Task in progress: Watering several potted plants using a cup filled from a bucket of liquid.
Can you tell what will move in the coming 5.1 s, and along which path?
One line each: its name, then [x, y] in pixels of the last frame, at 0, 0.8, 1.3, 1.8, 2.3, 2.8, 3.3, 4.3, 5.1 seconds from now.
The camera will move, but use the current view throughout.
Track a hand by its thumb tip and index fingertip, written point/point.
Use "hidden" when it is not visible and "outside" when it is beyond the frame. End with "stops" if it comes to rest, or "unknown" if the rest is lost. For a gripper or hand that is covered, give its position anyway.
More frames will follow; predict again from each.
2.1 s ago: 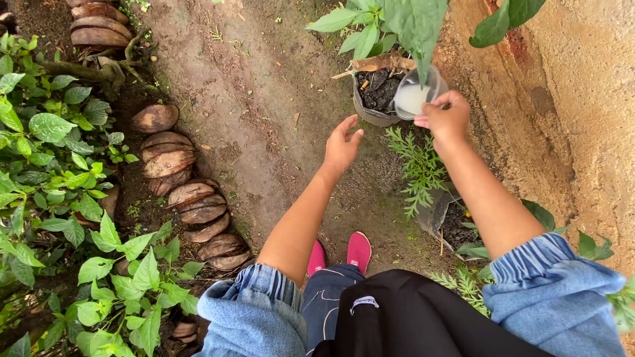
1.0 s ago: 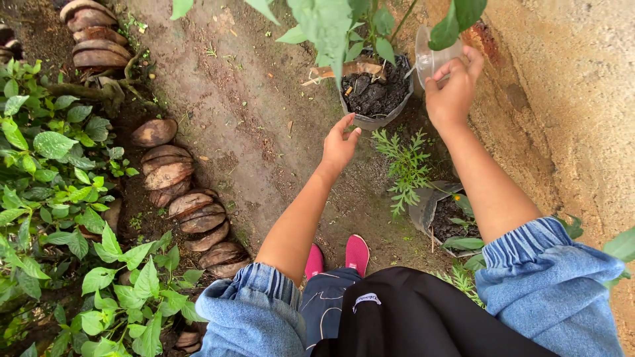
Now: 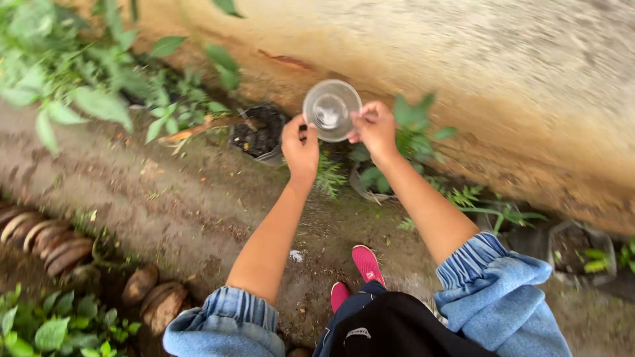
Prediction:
clear plastic cup: [332, 110] outside outside outside outside outside outside outside outside
left hand: [311, 124]/[306, 115] outside outside outside outside outside outside outside outside
right hand: [355, 115]/[363, 111] outside outside outside outside outside outside outside outside

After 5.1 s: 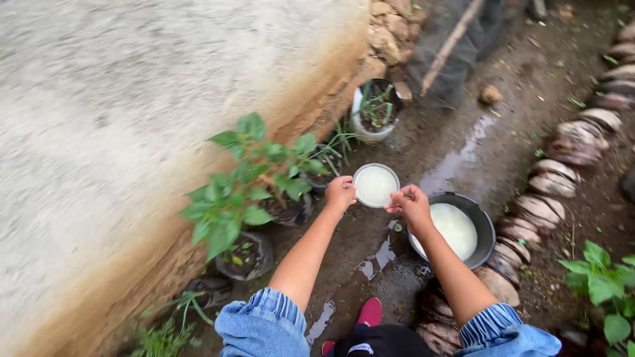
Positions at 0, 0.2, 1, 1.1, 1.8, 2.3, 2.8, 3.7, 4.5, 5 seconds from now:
clear plastic cup: [376, 185] [338, 188] [153, 271] [128, 287] outside outside outside outside outside outside
left hand: [357, 186]/[353, 178] [320, 194]/[316, 183] [144, 293]/[135, 283] [120, 313]/[109, 305] outside outside outside outside outside outside
right hand: [392, 192]/[399, 193] [356, 193]/[363, 193] [171, 260]/[177, 256] [142, 271]/[148, 267] outside outside outside outside outside outside

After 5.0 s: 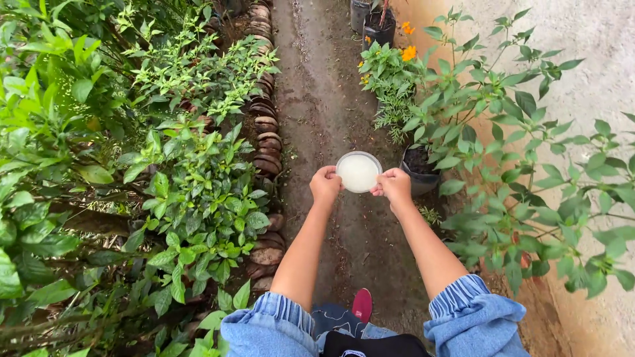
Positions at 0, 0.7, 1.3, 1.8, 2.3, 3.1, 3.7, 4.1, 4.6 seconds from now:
clear plastic cup: [358, 172] [354, 143] [364, 140] [395, 169] [415, 173] [422, 172] [432, 181] [439, 179] [432, 179]
left hand: [338, 177]/[336, 168] [337, 147]/[336, 140] [349, 140]/[350, 131] [354, 172]/[353, 165] [347, 189]/[346, 182] [355, 187]/[354, 182] [362, 186]/[362, 180] [378, 174]/[378, 167] [379, 171]/[380, 164]
right hand: [377, 177]/[380, 177] [371, 147]/[374, 146] [377, 148]/[379, 147] [401, 179]/[404, 179] [420, 182]/[424, 183] [429, 181]/[431, 181] [444, 189]/[450, 192] [454, 187]/[459, 188] [441, 186]/[446, 189]

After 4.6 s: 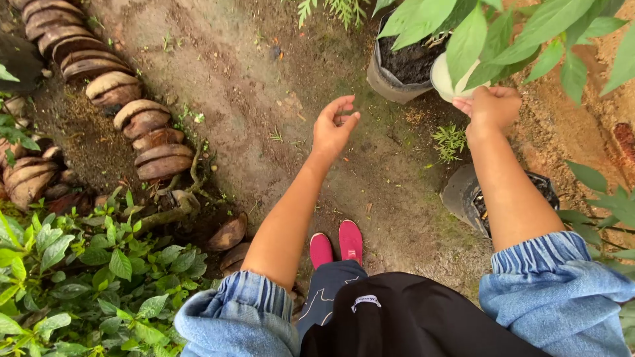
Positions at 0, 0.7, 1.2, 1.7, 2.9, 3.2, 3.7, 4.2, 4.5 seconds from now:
clear plastic cup: [456, 76] [426, 61] [453, 76] [466, 66] [478, 55] [480, 49] [484, 54] [420, 117] [398, 130]
left hand: [358, 115]/[352, 97] [354, 111]/[350, 93] [381, 89]/[375, 75] [368, 90]/[362, 74] [346, 98]/[341, 85] [348, 93]/[342, 79] [359, 102]/[352, 89] [373, 123]/[364, 110] [372, 120]/[367, 116]
right hand: [479, 87]/[490, 89] [444, 72]/[447, 71] [479, 90]/[490, 89] [492, 81]/[504, 81] [520, 26]/[524, 20] [545, 21]/[543, 8] [514, 64]/[513, 69] [433, 135]/[432, 138] [431, 136]/[440, 132]

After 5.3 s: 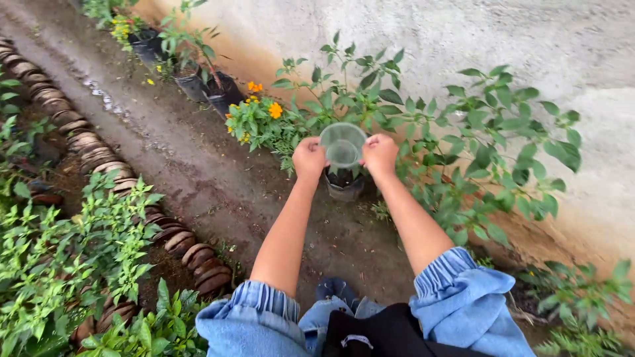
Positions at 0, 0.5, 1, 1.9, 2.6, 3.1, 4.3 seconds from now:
clear plastic cup: [343, 145] [462, 153] [603, 229] outside outside outside outside
left hand: [323, 146]/[321, 139] [437, 147]/[437, 138] [577, 210]/[581, 198] outside outside outside outside
right hand: [366, 144]/[365, 144] [493, 163]/[491, 163] outside outside outside outside outside

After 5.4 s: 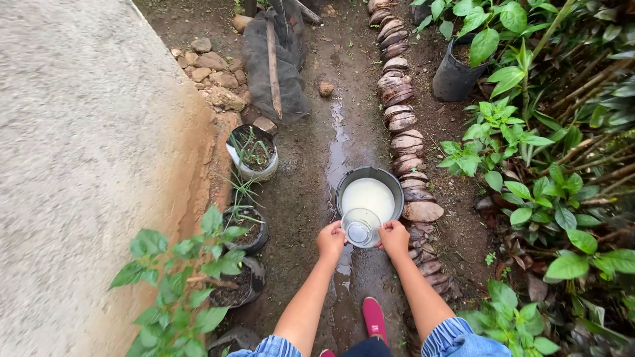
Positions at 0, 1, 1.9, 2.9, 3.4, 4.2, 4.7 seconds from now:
clear plastic cup: [360, 227] [373, 198] [363, 208] [282, 251] outside outside outside
left hand: [343, 229]/[342, 221] [350, 216]/[346, 210] [340, 225]/[336, 220] [279, 266]/[273, 265] outside outside outside
right hand: [380, 226]/[382, 228] [379, 201]/[384, 200] [371, 213]/[376, 212] [294, 244]/[298, 240] [259, 344]/[261, 337] outside outside

